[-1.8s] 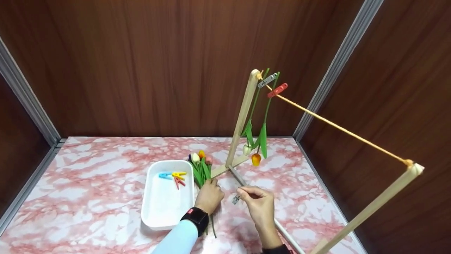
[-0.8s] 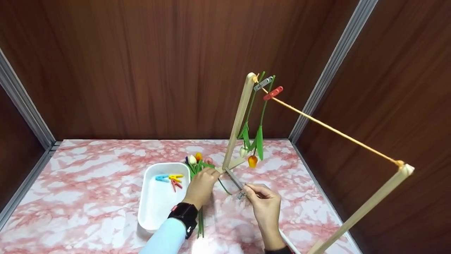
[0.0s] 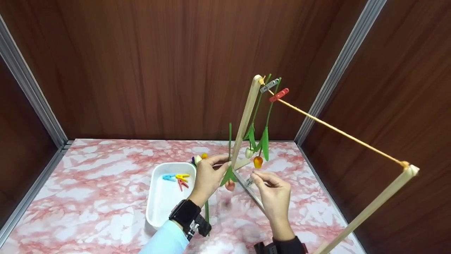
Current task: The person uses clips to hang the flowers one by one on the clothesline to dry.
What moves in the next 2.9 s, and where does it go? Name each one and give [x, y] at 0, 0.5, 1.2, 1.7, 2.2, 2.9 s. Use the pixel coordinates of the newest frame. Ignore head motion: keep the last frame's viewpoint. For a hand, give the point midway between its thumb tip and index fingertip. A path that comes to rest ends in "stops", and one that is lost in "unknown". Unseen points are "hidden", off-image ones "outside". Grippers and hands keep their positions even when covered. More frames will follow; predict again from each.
pink tulip: [230, 164] [249, 171] [283, 143] [281, 139] stops
gray clothespin: [249, 181] [263, 160] [308, 99] [297, 99] [292, 104] [291, 108]
left hand: [235, 157] [255, 155] [289, 135] [287, 131] stops
right hand: [257, 171] [272, 148] [318, 84] [307, 82] [300, 91] [299, 96]

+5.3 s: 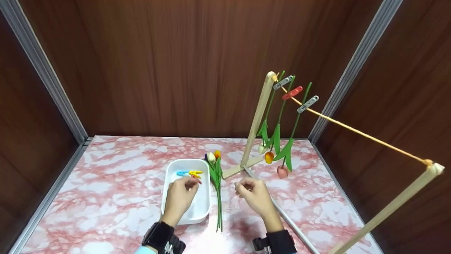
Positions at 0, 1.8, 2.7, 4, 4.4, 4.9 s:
red clothespin: [197, 181] hidden [199, 193] [221, 192] [222, 194] [227, 201]
left hand: [202, 182] [202, 203] [204, 193] [225, 195] stops
right hand: [240, 185] [236, 200] [234, 208] [222, 190] [224, 193] [229, 189]

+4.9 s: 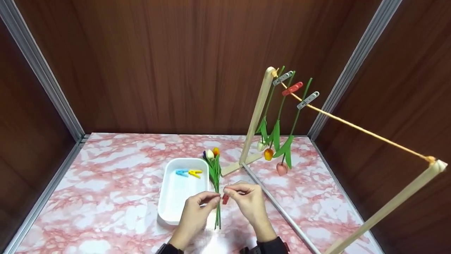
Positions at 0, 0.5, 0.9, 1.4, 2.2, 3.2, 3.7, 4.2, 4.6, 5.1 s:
red clothespin: [225, 199] [234, 199] [235, 200] [238, 199] [242, 196] [244, 201] [253, 192] [265, 181] [286, 165] [339, 117]
white tulip: [215, 179] [215, 179] [215, 179] [215, 179] [217, 176] [225, 172] [229, 169] [233, 151] [255, 146] [297, 144]
left hand: [225, 196] [218, 203] [218, 202] [224, 192] [226, 189] unknown
right hand: [228, 187] [237, 186] [239, 187] [241, 188] [247, 185] [250, 188] [260, 182] [275, 173] [298, 157] [354, 108]

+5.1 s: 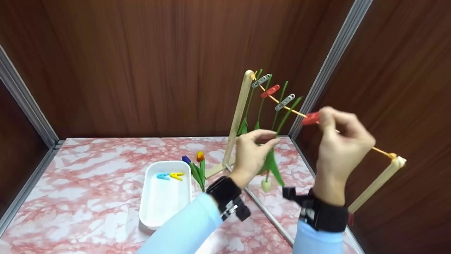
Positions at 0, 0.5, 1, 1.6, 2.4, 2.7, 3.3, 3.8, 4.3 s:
red clothespin: [311, 119] [308, 108] [298, 113] [298, 115] [295, 115] [296, 115] [298, 114] stops
white tulip: [274, 145] [289, 140] [288, 142] stops
left hand: [280, 134] [297, 126] [296, 127] [293, 129] [291, 131] [287, 133] [277, 131] [248, 132] [209, 146]
right hand: [324, 109] [319, 91] [307, 96] [305, 101] [300, 104] [300, 105] [312, 102] [281, 127] [256, 146]

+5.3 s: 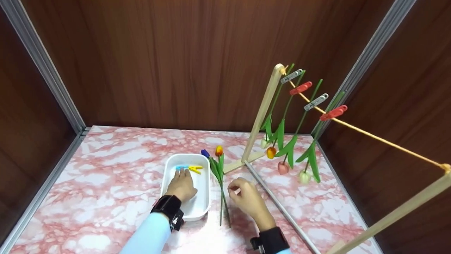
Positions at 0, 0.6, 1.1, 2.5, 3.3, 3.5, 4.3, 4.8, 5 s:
blue clothespin: [181, 168] [186, 176] hidden [218, 197] [223, 188] [223, 192] [247, 195] [252, 200] [252, 201]
orange tulip: [221, 176] [221, 176] [221, 176] [221, 176] [221, 176] [221, 176] [221, 176] [230, 178] [235, 178]
yellow clothespin: [195, 169] [198, 173] [197, 178] stops
left hand: [195, 177] [196, 186] [194, 188] [222, 195] [227, 189] [228, 188] unknown
right hand: [234, 188] [245, 196] [242, 200] [221, 192] [224, 185] [225, 183] [252, 183] [255, 188] [256, 188]

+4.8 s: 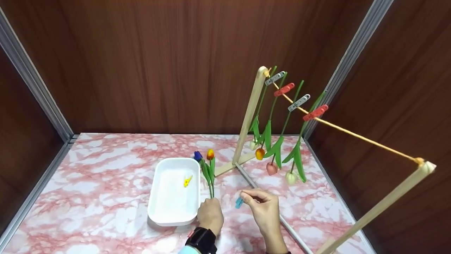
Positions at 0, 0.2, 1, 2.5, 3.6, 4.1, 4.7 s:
blue clothespin: [240, 202] [240, 202] [244, 202] [270, 174] [344, 115] [333, 121] [337, 118]
orange tulip: [212, 180] [213, 180] [215, 169] [248, 164] [319, 151] stops
left hand: [217, 203] [218, 199] [218, 153] [255, 156] [322, 146] stops
right hand: [244, 189] [245, 190] [249, 189] [278, 166] [360, 95] [347, 102] [349, 101]

